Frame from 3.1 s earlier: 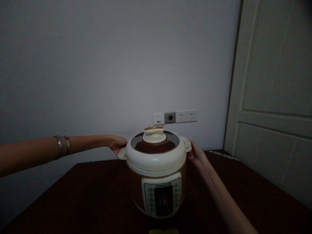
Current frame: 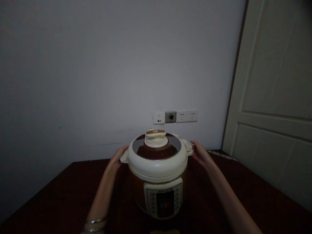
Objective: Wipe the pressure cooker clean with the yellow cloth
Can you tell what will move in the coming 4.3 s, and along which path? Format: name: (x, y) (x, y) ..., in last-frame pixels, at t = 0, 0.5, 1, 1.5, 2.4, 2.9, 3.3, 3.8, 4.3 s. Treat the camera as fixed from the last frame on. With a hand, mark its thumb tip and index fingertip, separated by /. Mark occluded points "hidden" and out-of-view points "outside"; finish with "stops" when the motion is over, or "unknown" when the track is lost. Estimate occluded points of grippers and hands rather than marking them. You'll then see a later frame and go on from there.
right hand: (190, 143)/(190, 147) (190, 142)/(191, 151) (166, 127)/(164, 129) (162, 123)/(160, 121) (208, 150)/(204, 149) (218, 167)/(219, 164) stops

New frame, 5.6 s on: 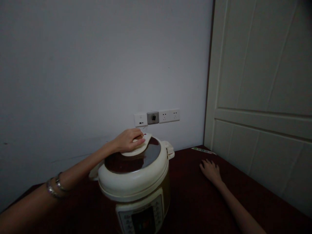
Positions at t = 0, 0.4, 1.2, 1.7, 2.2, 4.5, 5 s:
left hand: (144, 139)/(140, 143) (144, 141)/(143, 140) (88, 156)/(93, 156) (97, 161)/(101, 164) (99, 162)/(102, 163) stops
right hand: (201, 165)/(202, 161) (202, 164)/(202, 161) (129, 132)/(133, 127) (119, 143)/(128, 138) (121, 143)/(128, 138) unknown

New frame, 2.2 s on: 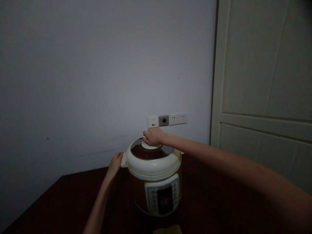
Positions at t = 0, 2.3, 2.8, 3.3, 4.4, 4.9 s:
round pressure cooker lid: (153, 151) hidden hidden hidden (209, 122) (209, 122)
left hand: (124, 154)/(125, 155) (123, 153)/(125, 154) (123, 153)/(125, 155) (122, 152)/(120, 151) (133, 130)/(128, 130) (136, 150)/(129, 149)

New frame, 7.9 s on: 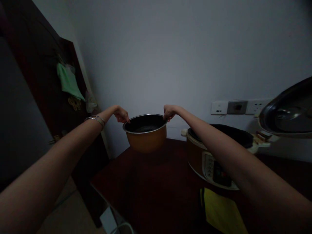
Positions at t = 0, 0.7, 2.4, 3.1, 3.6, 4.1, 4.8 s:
yellow cloth: (222, 212) (222, 212) (222, 212) (222, 212) (219, 216) (224, 229) (222, 117)
orange inner pot with dark lining: (146, 133) (145, 155) (144, 160) (139, 154) stops
right hand: (163, 123)/(166, 120) (162, 146)/(164, 145) (157, 150)/(159, 149) (189, 170)/(189, 172) (213, 209)/(202, 183) (220, 215)/(217, 206) (225, 112)/(219, 110)

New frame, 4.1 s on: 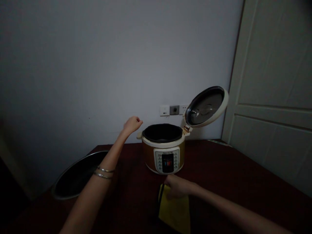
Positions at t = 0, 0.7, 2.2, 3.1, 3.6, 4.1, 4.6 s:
yellow cloth: (175, 209) (164, 115) hidden (171, 141) (162, 142) hidden hidden
left hand: (140, 121)/(139, 125) (146, 128)/(147, 127) (150, 131)/(150, 129) stops
right hand: (169, 201)/(167, 194) (167, 115)/(163, 113) unknown

